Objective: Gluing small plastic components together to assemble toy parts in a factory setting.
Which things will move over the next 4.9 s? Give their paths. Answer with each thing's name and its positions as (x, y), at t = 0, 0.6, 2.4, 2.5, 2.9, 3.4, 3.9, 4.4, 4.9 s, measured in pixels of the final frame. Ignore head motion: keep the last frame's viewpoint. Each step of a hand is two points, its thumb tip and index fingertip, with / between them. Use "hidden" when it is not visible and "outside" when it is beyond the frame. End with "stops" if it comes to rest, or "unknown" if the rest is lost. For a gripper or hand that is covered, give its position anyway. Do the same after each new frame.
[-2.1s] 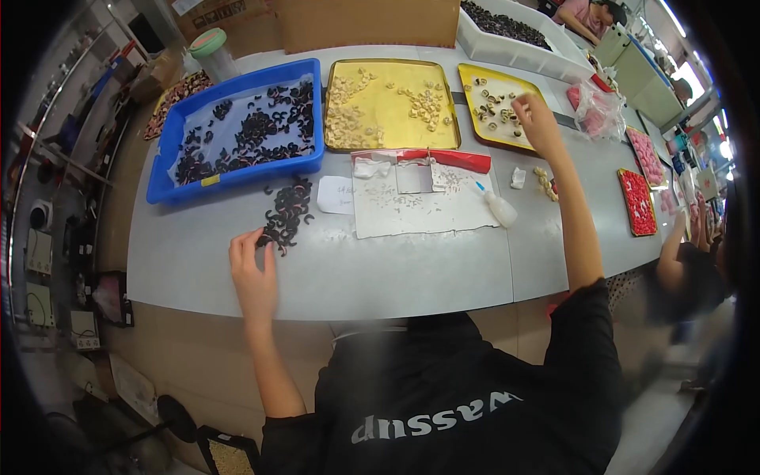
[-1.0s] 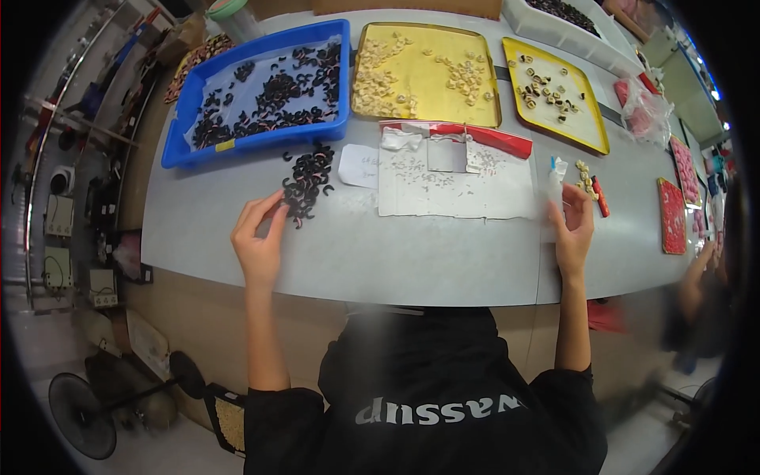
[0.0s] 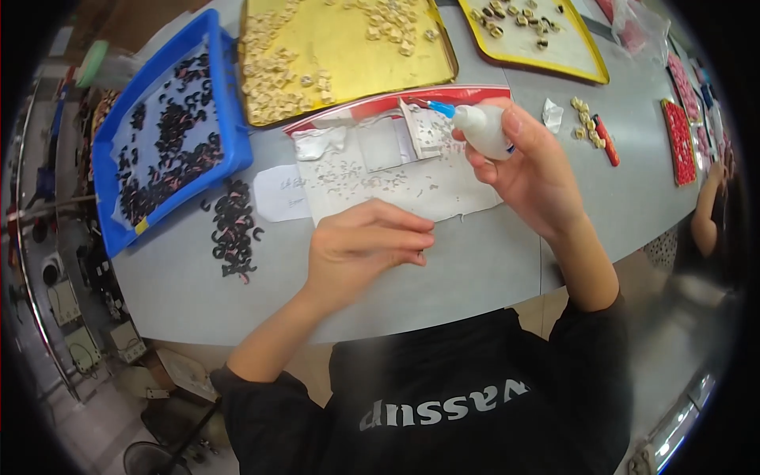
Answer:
translucent glue bottle with blue needle tip: (482, 128) (497, 157) (478, 177) (478, 177) (479, 176) (481, 172) (476, 172) (523, 144) (515, 177)
black C-shaped plastic piece: (382, 244) (410, 251) (415, 256) (415, 256) (415, 256) (413, 255) (412, 255) (406, 245) (393, 235)
left hand: (413, 247)/(428, 240) (420, 271)/(406, 217) (425, 279)/(389, 204) (424, 279)/(388, 204) (424, 280)/(385, 205) (425, 279)/(386, 201) (426, 280)/(386, 201) (420, 267)/(378, 197) (406, 250)/(366, 193)
right hand: (516, 111)/(472, 111) (522, 120)/(468, 125) (485, 151)/(454, 150) unknown

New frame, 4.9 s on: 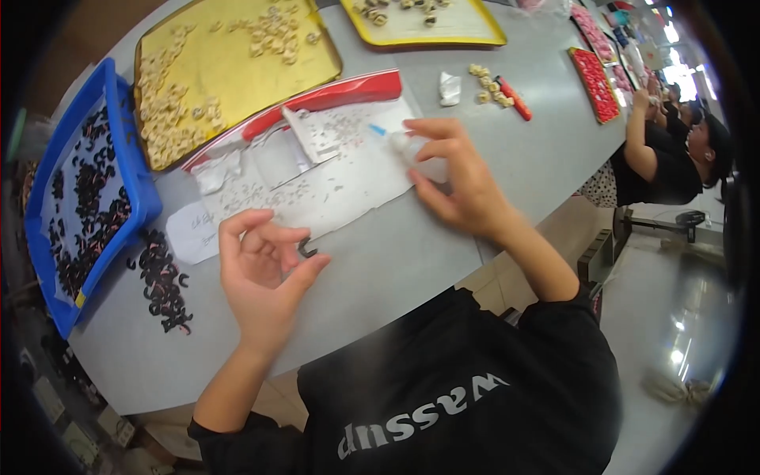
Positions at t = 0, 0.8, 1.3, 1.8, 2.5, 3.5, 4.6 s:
cream plastic toy head: hidden (430, 112) (317, 234) (325, 250) (337, 270) (374, 335) (373, 337)
left hand: (324, 259)/(267, 214) (330, 258)/(273, 224) (325, 257)/(265, 228) (326, 262)/(275, 244) (333, 273)/(310, 249) (381, 336)/(370, 329) (368, 342)/(365, 330)
right hand: (422, 171)/(428, 153) (437, 128)/(432, 109) (336, 237)/(324, 223) (341, 253)/(334, 234) (348, 268)/(348, 225) (395, 342)/(366, 253) (398, 351)/(360, 273)

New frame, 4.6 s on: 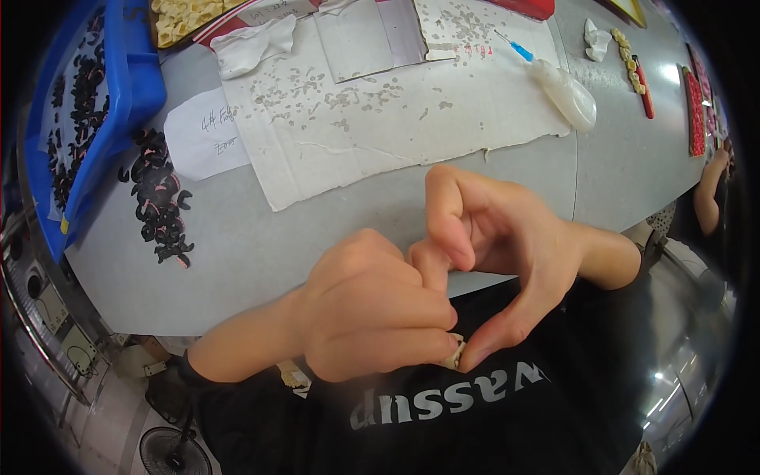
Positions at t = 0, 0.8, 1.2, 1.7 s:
black C-shaped plastic piece: hidden (432, 294) (430, 281) (424, 265)
cream plastic toy head: (455, 353) (450, 288) (447, 277) (437, 261)
left hand: (443, 354)/(445, 337) (447, 338)/(444, 260) (420, 302)/(447, 243) (418, 281)/(439, 229)
right hand: (476, 372)/(467, 255) (460, 314)/(442, 263) (454, 293)/(443, 248) (445, 268)/(432, 236)

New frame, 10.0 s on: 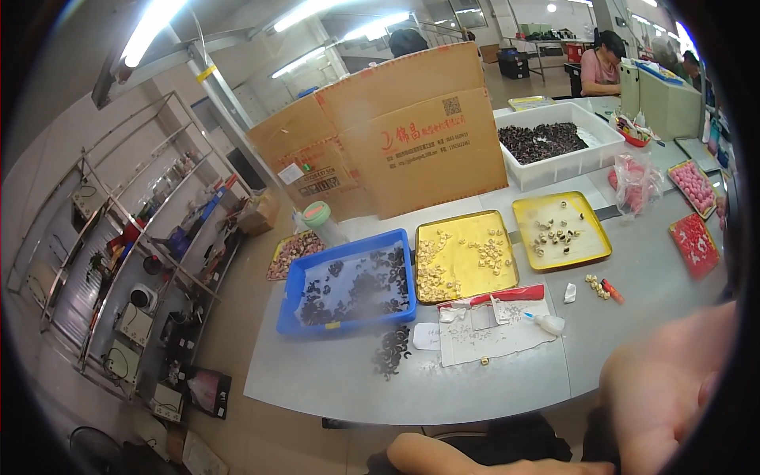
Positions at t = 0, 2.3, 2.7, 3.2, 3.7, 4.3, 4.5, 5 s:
translucent glue bottle with blue needle tip: (550, 323) (550, 323) (550, 323) (551, 322) (554, 320) (523, 284) (531, 294) (531, 301)
right hand: (642, 446)/(677, 414) (549, 318)/(548, 302) (548, 333)/(550, 310) (550, 332)/(554, 312) (551, 331)/(557, 312) (534, 276)/(523, 275) (537, 283)/(528, 288) (544, 279)/(524, 291)

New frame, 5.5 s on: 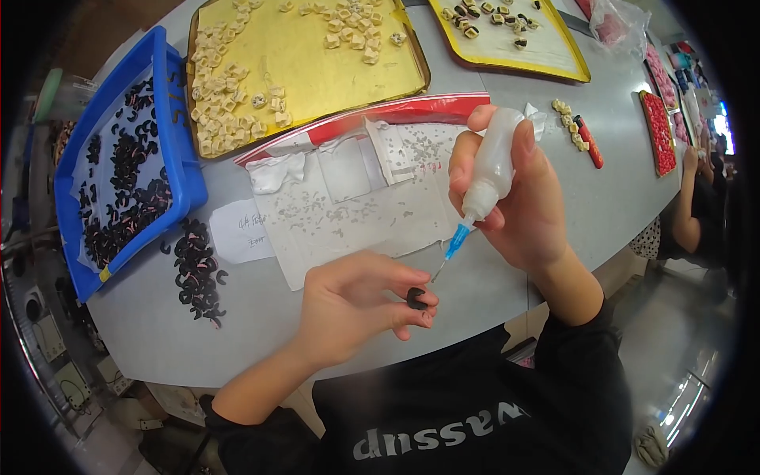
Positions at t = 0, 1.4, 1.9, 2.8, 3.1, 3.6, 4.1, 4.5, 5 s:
translucent glue bottle with blue needle tip: (494, 163) (472, 196) (473, 194) (473, 189) (477, 188) (511, 160) (497, 203) (506, 207) hidden
black C-shaped plastic piece: (416, 298) (400, 294) (398, 295) (400, 293) (399, 291) (391, 287) (357, 246) (357, 248) (327, 250)
left hand: (417, 316)/(413, 283) (417, 312)/(399, 280) (417, 313)/(396, 281) (420, 312)/(398, 277) (418, 312)/(397, 277) (412, 307)/(390, 273) (378, 261)/(355, 231) (379, 260)/(359, 232) (358, 260)/(323, 233)
right hand: (534, 119)/(472, 125) (496, 175)/(466, 167) unknown

